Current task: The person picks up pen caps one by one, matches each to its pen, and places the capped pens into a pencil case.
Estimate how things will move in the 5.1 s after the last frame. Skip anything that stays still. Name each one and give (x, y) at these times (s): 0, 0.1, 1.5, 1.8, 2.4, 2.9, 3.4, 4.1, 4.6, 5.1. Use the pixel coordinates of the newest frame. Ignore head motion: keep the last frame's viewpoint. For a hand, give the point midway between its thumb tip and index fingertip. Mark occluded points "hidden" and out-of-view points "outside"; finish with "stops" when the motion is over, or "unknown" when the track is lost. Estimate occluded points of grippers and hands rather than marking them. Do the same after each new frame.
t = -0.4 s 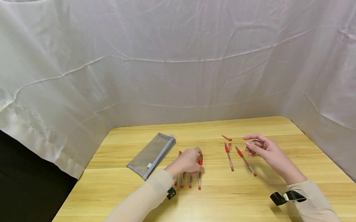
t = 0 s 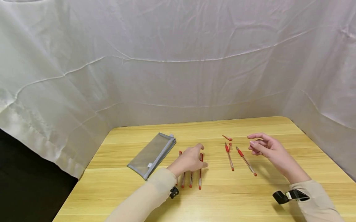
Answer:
red gel pen: (230, 157) (230, 157) (230, 157) (229, 156) (228, 156) (223, 167) (220, 168) (218, 156) (216, 156) (210, 156)
left hand: (207, 156) (208, 156) (229, 153) (230, 154) (229, 156) (228, 161) (226, 158) (223, 153) (220, 153) (214, 153)
right hand: (251, 141) (251, 141) (261, 141) (260, 142) (260, 143) (261, 143) (261, 143) (261, 142) (253, 138) (242, 134)

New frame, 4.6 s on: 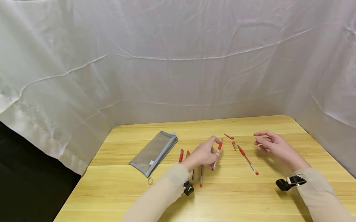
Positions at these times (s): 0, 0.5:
right hand: (255, 136) (244, 132)

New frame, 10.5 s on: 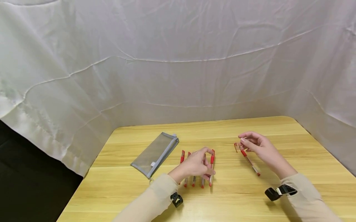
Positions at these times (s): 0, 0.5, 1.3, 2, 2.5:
red gel pen: (212, 168) (212, 172) (211, 172) (211, 172) (211, 177)
left hand: (216, 164) (216, 168) (216, 168) (215, 167) (224, 161)
right hand: (241, 139) (251, 136) (260, 131) (262, 130) (271, 129)

